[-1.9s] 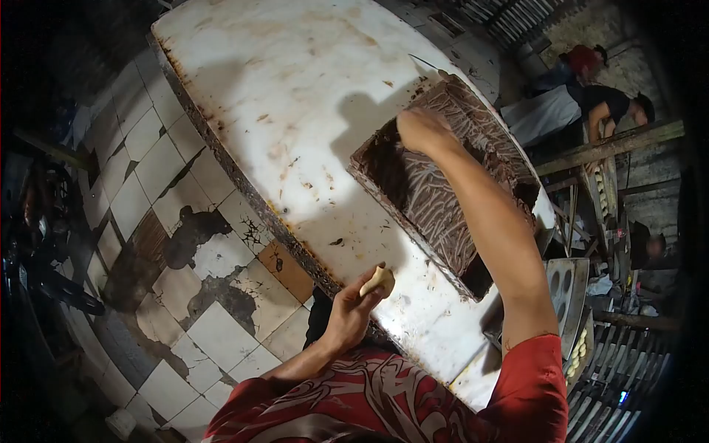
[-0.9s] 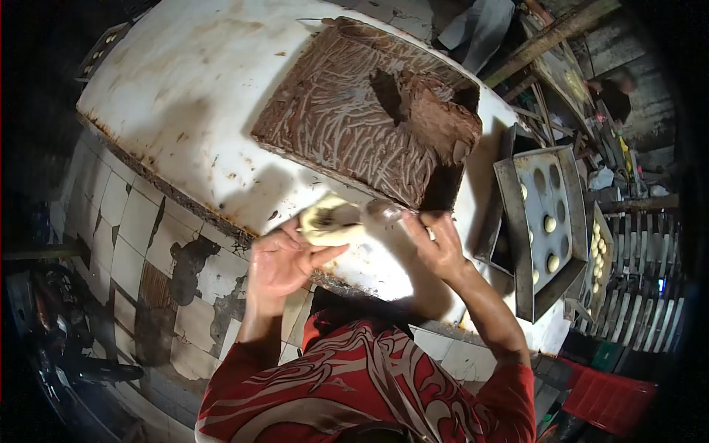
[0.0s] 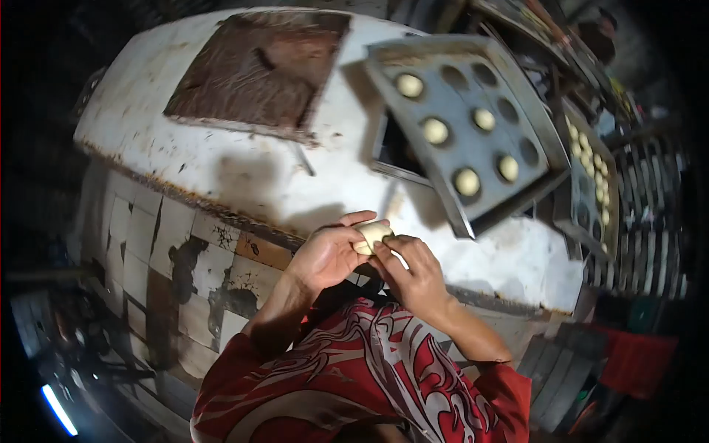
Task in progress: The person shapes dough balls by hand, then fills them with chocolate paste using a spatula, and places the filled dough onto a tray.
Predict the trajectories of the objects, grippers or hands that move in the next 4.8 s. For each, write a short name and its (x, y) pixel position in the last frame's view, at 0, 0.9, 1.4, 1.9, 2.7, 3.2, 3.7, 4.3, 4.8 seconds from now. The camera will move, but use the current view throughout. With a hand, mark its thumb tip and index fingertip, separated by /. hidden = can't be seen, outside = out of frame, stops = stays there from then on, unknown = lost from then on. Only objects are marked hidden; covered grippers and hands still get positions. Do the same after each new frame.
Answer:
metal spoon: (304, 158) (304, 158) (304, 158) (304, 158) (304, 158) (304, 158) (229, 123) (182, 81) (222, 131)
pale dough ball: (372, 236) hidden hidden (481, 50) (458, 77) stops
pale dough ball: hidden hidden hidden hidden (571, 142) (366, 221) (268, 183) (207, 173) (194, 141)
left hand: (362, 237)/(380, 218) (477, 286)/(486, 259) (418, 276)/(428, 252) (379, 258)/(390, 232) (455, 252)/(441, 237) (364, 210)/(367, 188) (227, 172)/(227, 156) (160, 163)/(172, 154) (144, 131)/(160, 113)
right hand: (379, 263)/(383, 243) (496, 264)/(499, 263) (491, 264)/(495, 260) (481, 41)/(485, 54) (579, 147)/(580, 144) (363, 185)/(371, 181) (216, 121)/(218, 120) (176, 80)/(182, 78) (227, 132)/(204, 113)

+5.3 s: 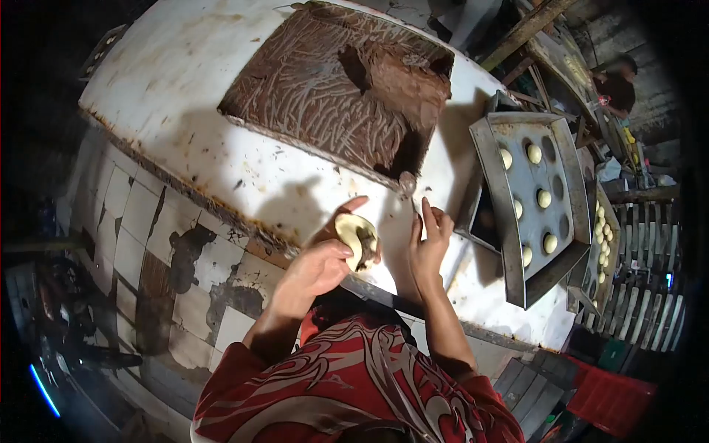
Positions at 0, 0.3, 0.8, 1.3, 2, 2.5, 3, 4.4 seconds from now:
metal spoon: (411, 190) (408, 206) (408, 206) (408, 206) (408, 206) (408, 206) (408, 206) (328, 143)
pale dough ball: (356, 240) (440, 321) (514, 333) (524, 335) (563, 310) (590, 289) (567, 230) (567, 230)
left hand: (349, 253)/(367, 199) (453, 335)/(459, 286) (520, 350)/(523, 334) (532, 339)/(535, 327) (488, 338)/(493, 323) (489, 333)/(496, 319) (498, 332)/(497, 317) (331, 221)/(320, 180)
right hand: (420, 224)/(422, 204) (478, 303)/(460, 300) (524, 353)/(534, 343) (525, 365)/(535, 359) (538, 298)/(537, 299) (588, 290)/(590, 283) (599, 214)/(597, 215) (319, 133)/(320, 130)

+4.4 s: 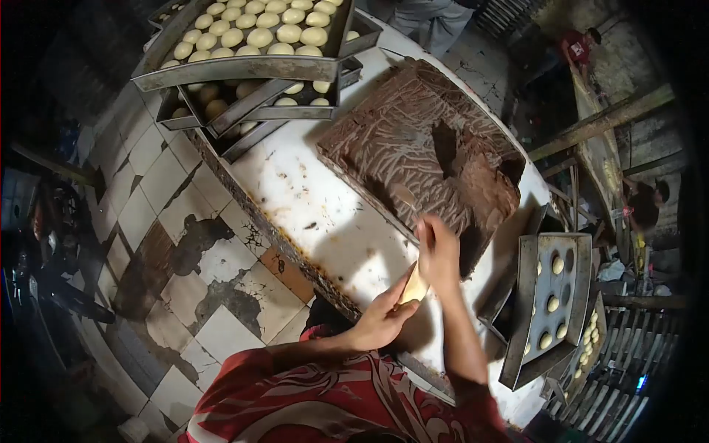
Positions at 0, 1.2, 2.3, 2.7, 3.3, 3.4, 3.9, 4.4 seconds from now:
metal spoon: (422, 230) (361, 165) (441, 291) stops
pale dough ball: (414, 286) (321, 247) (433, 342) (499, 396) hidden hidden hidden (574, 297)
left hand: (412, 304)/(412, 266) (300, 253)/(321, 232) (436, 350)/(447, 302) (502, 402)/(510, 389) (506, 409)/(518, 401) (499, 411)/(511, 402) (473, 399)/(483, 390) (479, 391)/(487, 383)
right hand: (424, 225)/(423, 220) (372, 171)/(372, 171) (456, 326)/(445, 323) (505, 409)/(512, 402) (513, 394)/(513, 391) (498, 393)/(501, 390) (498, 398)/(501, 394) (587, 296)/(585, 297)

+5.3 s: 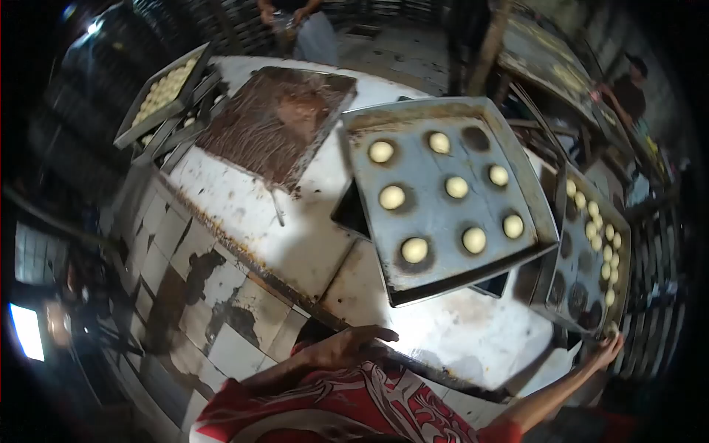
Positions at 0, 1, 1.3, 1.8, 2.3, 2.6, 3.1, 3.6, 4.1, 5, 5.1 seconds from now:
metal spoon: (276, 205) (287, 195) (245, 146) (236, 133) (228, 122) (217, 136) (199, 142) (264, 157) (293, 192) (285, 205) (285, 205)
pale dough ball: (610, 330) (226, 216) (204, 181) (195, 203) (198, 185) (200, 191) (192, 155) (173, 161) (208, 166) (396, 339) (403, 365)
left hand: (382, 352)/(395, 339) (225, 215)/(233, 208) (196, 184)/(208, 175) (186, 199)/(197, 201) (186, 180)/(197, 178) (186, 186)/(198, 182) (177, 153)/(188, 145) (157, 164)/(169, 152) (190, 162)/(207, 153) (392, 358)/(408, 333) (404, 381)/(419, 362)
right hand: (617, 336)/(618, 333) (270, 198)/(277, 198) (234, 149)/(239, 152) (228, 121)/(234, 122) (221, 122)/(224, 125) (213, 134)/(217, 134) (198, 141)/(192, 134) (255, 178)/(246, 154) (281, 218)/(278, 191) (391, 370)/(401, 358) (408, 389)/(419, 375)

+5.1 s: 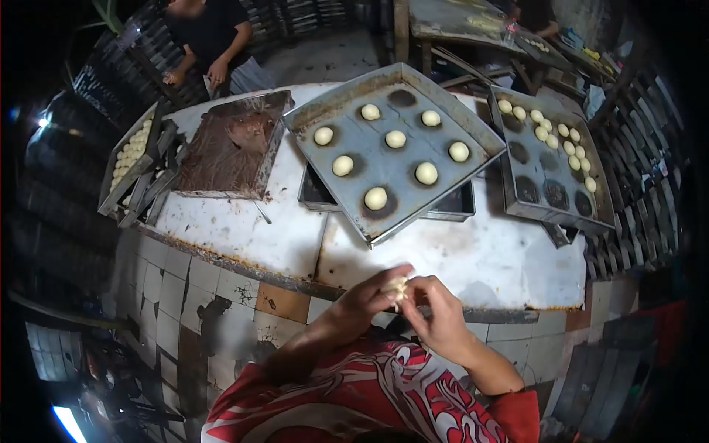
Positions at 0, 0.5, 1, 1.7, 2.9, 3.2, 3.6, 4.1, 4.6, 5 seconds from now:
pale dough ball: (395, 289) (453, 260) (449, 229) (436, 154) (396, 95) (396, 95) (396, 95) hidden hidden hidden
square metal baking tray: hidden hidden hidden hidden (607, 183) (607, 183) (607, 183) (607, 183) (608, 171) (611, 166)
left hand: (398, 297)/(406, 275) (465, 267)/(462, 253) (397, 286)/(403, 269) (330, 259)/(339, 251) (402, 228)/(396, 224) (418, 302)/(410, 287) (607, 374)/(620, 369) unknown
right hand: (405, 302)/(405, 280) (454, 302)/(450, 290) (461, 273)/(462, 272) (411, 129)/(417, 133) (457, 172)/(469, 152) (516, 321)/(523, 307) (582, 344)/(582, 339) (583, 363)/(580, 362) (595, 328)/(591, 333) (598, 312)/(596, 312)

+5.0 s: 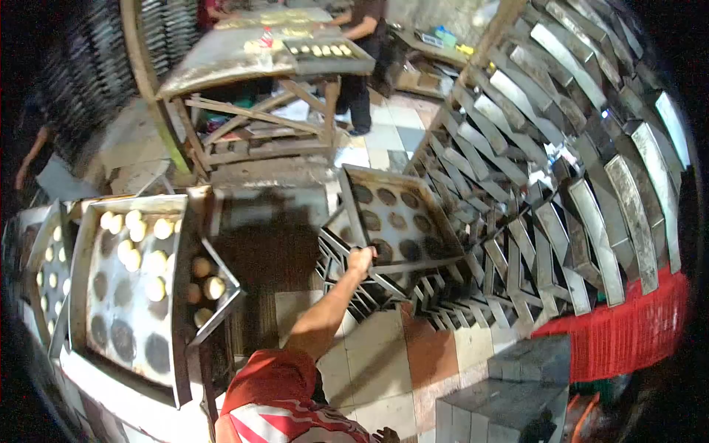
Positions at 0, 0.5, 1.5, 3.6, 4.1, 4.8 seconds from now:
square metal baking tray: (398, 220) outside hidden (39, 270) stops
left hand: (374, 253)/(371, 256) outside unknown
right hand: (383, 429)/(384, 426) (356, 432)/(348, 431) unknown

